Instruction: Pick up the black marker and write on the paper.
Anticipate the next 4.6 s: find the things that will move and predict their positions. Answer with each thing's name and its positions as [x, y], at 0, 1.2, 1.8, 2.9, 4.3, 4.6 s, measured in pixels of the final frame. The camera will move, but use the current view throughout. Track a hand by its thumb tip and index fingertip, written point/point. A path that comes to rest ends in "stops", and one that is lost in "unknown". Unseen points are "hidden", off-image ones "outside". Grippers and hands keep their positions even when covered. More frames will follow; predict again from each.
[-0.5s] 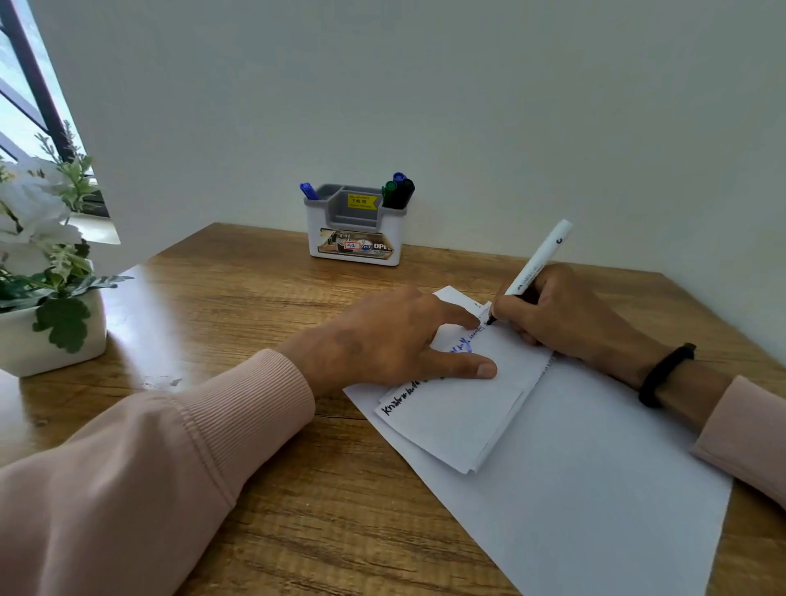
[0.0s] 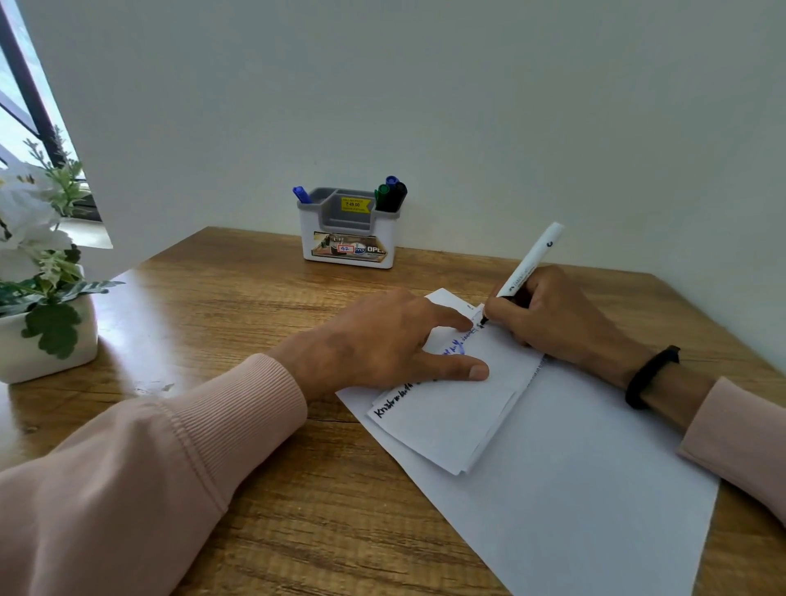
white marker with black cap: [523, 272] [531, 268] [547, 259] [490, 364] [500, 333] [482, 339]
left hand: [485, 361]/[478, 313] [484, 360]/[477, 314] [484, 362]/[476, 317] [390, 181]/[465, 229] [551, 391]/[516, 218] [542, 397]/[519, 210]
right hand: [487, 304]/[505, 315] [495, 296]/[520, 313] [507, 284]/[510, 305] [458, 334]/[453, 308] unknown

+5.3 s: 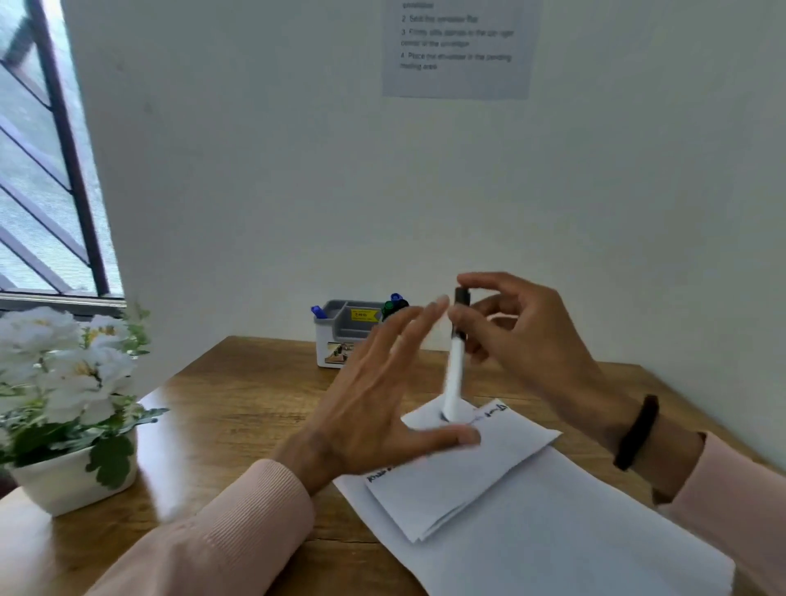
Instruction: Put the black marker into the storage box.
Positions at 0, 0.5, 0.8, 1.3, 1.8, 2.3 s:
white marker with black cap: [456, 354] [363, 276] [338, 281] [326, 310] stops
left hand: [473, 428]/[440, 299] [296, 321]/[331, 358] [303, 323]/[335, 359] [315, 323]/[340, 365] [323, 371]/[339, 405] [372, 356]/[364, 397]
right hand: [452, 310]/[458, 275] [365, 251]/[370, 234] [328, 263]/[332, 244] [344, 305]/[352, 303] [571, 473]/[605, 488] [540, 381]/[556, 417]

